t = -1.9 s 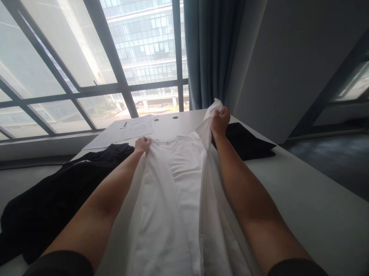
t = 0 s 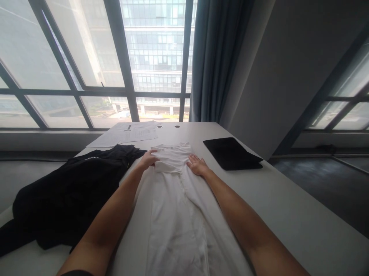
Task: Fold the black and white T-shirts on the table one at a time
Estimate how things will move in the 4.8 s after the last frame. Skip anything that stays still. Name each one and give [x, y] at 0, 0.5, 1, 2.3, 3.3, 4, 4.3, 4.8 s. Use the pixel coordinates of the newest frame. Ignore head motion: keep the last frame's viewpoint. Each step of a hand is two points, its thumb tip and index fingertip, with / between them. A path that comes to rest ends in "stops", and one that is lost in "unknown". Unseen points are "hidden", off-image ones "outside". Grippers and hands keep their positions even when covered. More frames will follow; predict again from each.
white T-shirt: [176, 203] [177, 203] [172, 197] [176, 193] [186, 207] [187, 214] [186, 206] [180, 188]
left hand: [161, 158]/[157, 151] [164, 155]/[164, 150] [170, 155]/[165, 150] [170, 153]/[169, 149] [203, 226]/[195, 227] outside [177, 196]/[171, 184] [173, 164]/[169, 157]
right hand: [187, 162]/[188, 156] [187, 162]/[189, 156] [179, 155]/[182, 149] [191, 148]/[189, 147] [201, 200]/[199, 193] [199, 207]/[198, 199] [194, 194]/[196, 182] [185, 168]/[187, 161]

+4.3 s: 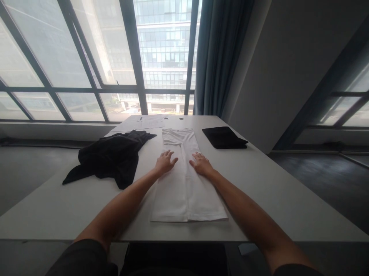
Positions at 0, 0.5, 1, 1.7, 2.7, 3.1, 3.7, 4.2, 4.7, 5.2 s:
white T-shirt: [184, 167] [181, 161] [181, 154] [182, 149] [181, 146] [183, 152] [183, 145] stops
left hand: [178, 158]/[174, 153] [177, 144]/[173, 140] [174, 135]/[172, 132] [171, 167]/[172, 160] [164, 170]/[166, 169] [167, 172]/[162, 176] [170, 128]/[166, 134] [177, 153]/[176, 148] [167, 147]/[164, 141] [163, 136]/[163, 136]
right hand: [190, 160]/[193, 154] [185, 146]/[188, 142] [186, 139]/[188, 136] [195, 161]/[192, 158] [205, 163]/[204, 166] [207, 167]/[212, 172] [198, 128]/[198, 132] [189, 151]/[192, 146] [196, 146]/[201, 140] [197, 132]/[197, 133]

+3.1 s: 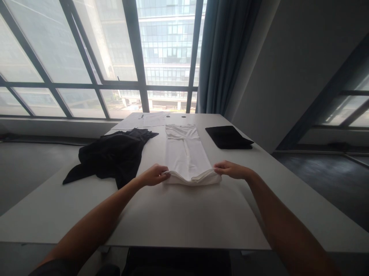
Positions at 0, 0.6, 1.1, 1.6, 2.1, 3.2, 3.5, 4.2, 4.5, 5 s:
white T-shirt: [187, 153] [187, 146] [185, 148] [185, 148] [185, 147] [185, 146] [188, 153] [181, 161] [179, 162] [180, 158]
left hand: [171, 175]/[165, 178] [173, 128]/[169, 134] [180, 153]/[178, 148] [170, 147]/[167, 141] [165, 136]/[166, 135] [171, 162]/[172, 164] [172, 166]/[165, 170] [163, 143]/[163, 142] [174, 152]/[172, 147] [176, 150]/[171, 145]
right hand: [213, 170]/[218, 176] [203, 128]/[202, 132] [192, 152]/[196, 146] [199, 147]/[205, 140] [201, 133]/[201, 133] [203, 164]/[203, 165] [208, 168]/[216, 170] [192, 139]/[191, 137] [182, 151]/[183, 146] [184, 150]/[189, 145]

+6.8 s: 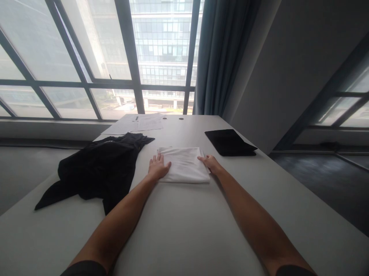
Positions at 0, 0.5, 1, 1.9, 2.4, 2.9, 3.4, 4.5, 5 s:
white T-shirt: [183, 165] [185, 165] [189, 146] [222, 134] [220, 108] [231, 139] stops
black T-shirt with white lettering: [102, 164] [102, 164] [102, 164] [102, 164] [102, 164] [102, 164] [102, 164] [101, 162] [121, 161]
left hand: [170, 162]/[163, 155] [171, 164]/[169, 155] [167, 159]/[166, 155] [171, 163]/[170, 159] [171, 163]/[170, 159] [171, 163]/[170, 159] [171, 163]/[170, 159] [143, 153]/[138, 149] [147, 132]/[148, 133]
right hand: [197, 157]/[202, 157] [196, 157]/[196, 157] [199, 132]/[198, 130] [231, 127]/[233, 123] [235, 96]/[236, 91] [241, 144]/[246, 141] [236, 143]/[249, 141] [198, 162]/[198, 158] [199, 162]/[198, 159]

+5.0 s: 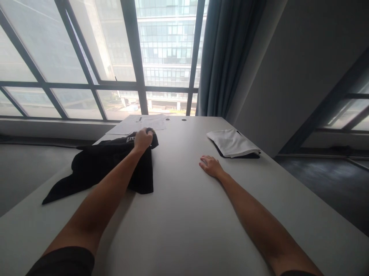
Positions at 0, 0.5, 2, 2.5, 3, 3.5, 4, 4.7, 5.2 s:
black T-shirt with white lettering: [124, 159] [175, 170] [183, 176] [186, 135] [188, 158] [182, 158] [184, 162] [184, 175] [182, 172]
left hand: [150, 132]/[150, 133] [189, 162]/[190, 157] [153, 144]/[152, 140] [147, 92]/[147, 88] [177, 154]/[170, 150] [164, 150]/[164, 147] [166, 179]/[173, 172] [150, 202]/[147, 202] [166, 170]/[166, 161]
right hand: [200, 163]/[200, 159] [209, 157]/[205, 153] [230, 149]/[223, 140] [223, 88]/[224, 82] [199, 156]/[198, 151] [202, 166]/[200, 163] [209, 174]/[212, 166] [224, 185]/[223, 179] [196, 164]/[199, 156]

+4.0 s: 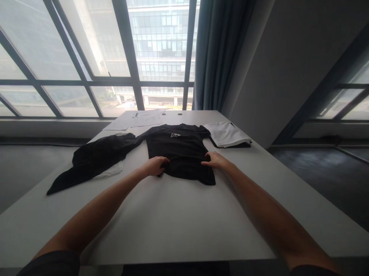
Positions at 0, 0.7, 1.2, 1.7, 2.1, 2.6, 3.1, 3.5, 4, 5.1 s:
black T-shirt with white lettering: [179, 152] [179, 162] [178, 162] [180, 168] [179, 169] [180, 169] [180, 169] [178, 169] stops
left hand: [163, 169]/[169, 163] [148, 188]/[146, 189] [163, 161]/[163, 153] [147, 135]/[146, 136] [148, 140]/[144, 140] [145, 132]/[144, 128] [142, 135]/[140, 130] [161, 139]/[158, 136] [158, 134]/[152, 132] [161, 139]/[158, 136]
right hand: [203, 163]/[206, 156] [217, 172]/[216, 167] [192, 155]/[194, 148] [202, 139]/[203, 135] [209, 133]/[207, 132] [213, 133]/[218, 130] [213, 133]/[218, 129] [186, 140]/[189, 136] [193, 136]/[196, 133] [187, 142]/[189, 137]

